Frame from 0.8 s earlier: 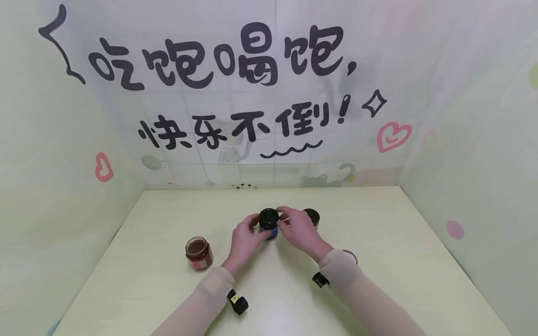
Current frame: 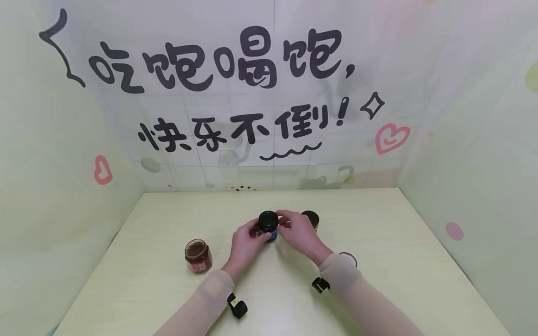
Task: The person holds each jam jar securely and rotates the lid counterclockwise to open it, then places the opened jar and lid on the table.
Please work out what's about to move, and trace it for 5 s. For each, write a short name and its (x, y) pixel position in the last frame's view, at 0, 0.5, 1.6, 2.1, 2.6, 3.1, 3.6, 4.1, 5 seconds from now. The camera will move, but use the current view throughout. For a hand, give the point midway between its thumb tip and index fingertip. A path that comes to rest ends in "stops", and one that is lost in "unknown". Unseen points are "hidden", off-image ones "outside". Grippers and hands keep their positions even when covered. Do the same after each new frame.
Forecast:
blue-labeled jam jar: (267, 229) (266, 227) (263, 227) (262, 228) (263, 234) (267, 241) (268, 244) stops
black jar lid with white underside: (268, 218) (268, 216) (269, 214) (268, 215) (270, 219) (275, 227) (277, 231) stops
left hand: (260, 225) (258, 223) (257, 219) (260, 225) (261, 229) (270, 238) (271, 243) stops
right hand: (270, 219) (268, 217) (269, 215) (268, 218) (264, 220) (265, 225) (265, 228) stops

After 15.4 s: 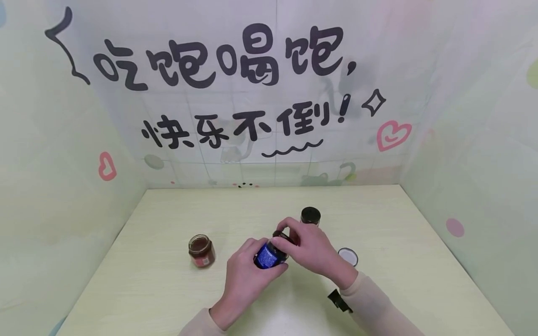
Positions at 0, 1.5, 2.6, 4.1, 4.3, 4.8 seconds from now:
blue-labeled jam jar: (271, 254) (270, 256) (268, 256) (261, 247) (260, 247) (254, 243)
black jar lid with white underside: (282, 239) (280, 240) (280, 243) (290, 236) (293, 235) (300, 235)
left hand: (273, 254) (270, 256) (269, 256) (259, 247) (257, 247) (251, 242)
right hand: (267, 237) (265, 240) (266, 243) (277, 238) (279, 238) (288, 237)

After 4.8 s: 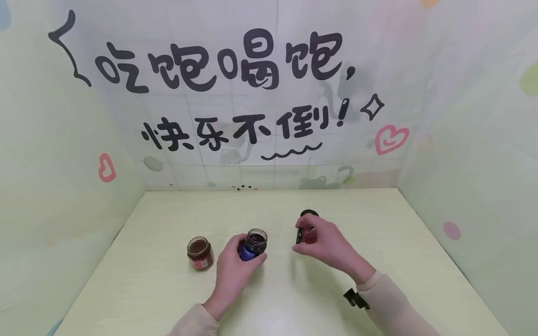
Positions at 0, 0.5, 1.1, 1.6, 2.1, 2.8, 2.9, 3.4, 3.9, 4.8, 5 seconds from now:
blue-labeled jam jar: (253, 245) (247, 242) (242, 241) (240, 239) stops
black jar lid with white underside: (299, 237) (305, 235) (314, 232) (322, 228) (331, 230) (340, 234) (342, 234) (345, 238) stops
left hand: (250, 245) (242, 241) (237, 239) (234, 237) (232, 235) (230, 233) (230, 233) (230, 229) (231, 226) (230, 223) (230, 221)
right hand: (287, 239) (296, 236) (307, 234) (316, 232) (325, 234) (334, 237) (334, 235) (336, 235) (339, 238) stops

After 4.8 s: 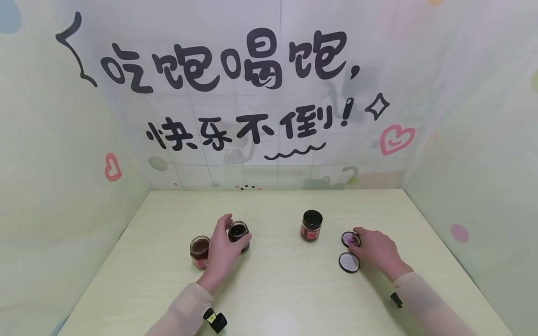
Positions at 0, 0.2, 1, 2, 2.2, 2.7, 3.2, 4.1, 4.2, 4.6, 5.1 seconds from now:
left hand: (233, 223) (233, 221) (241, 214) (269, 217) (274, 219) (283, 223) (291, 225) (301, 229) (301, 229) (303, 230) (304, 232)
right hand: (344, 239) (345, 237) (345, 227) (331, 221) (327, 220) (323, 220) (318, 221) (313, 222) stops

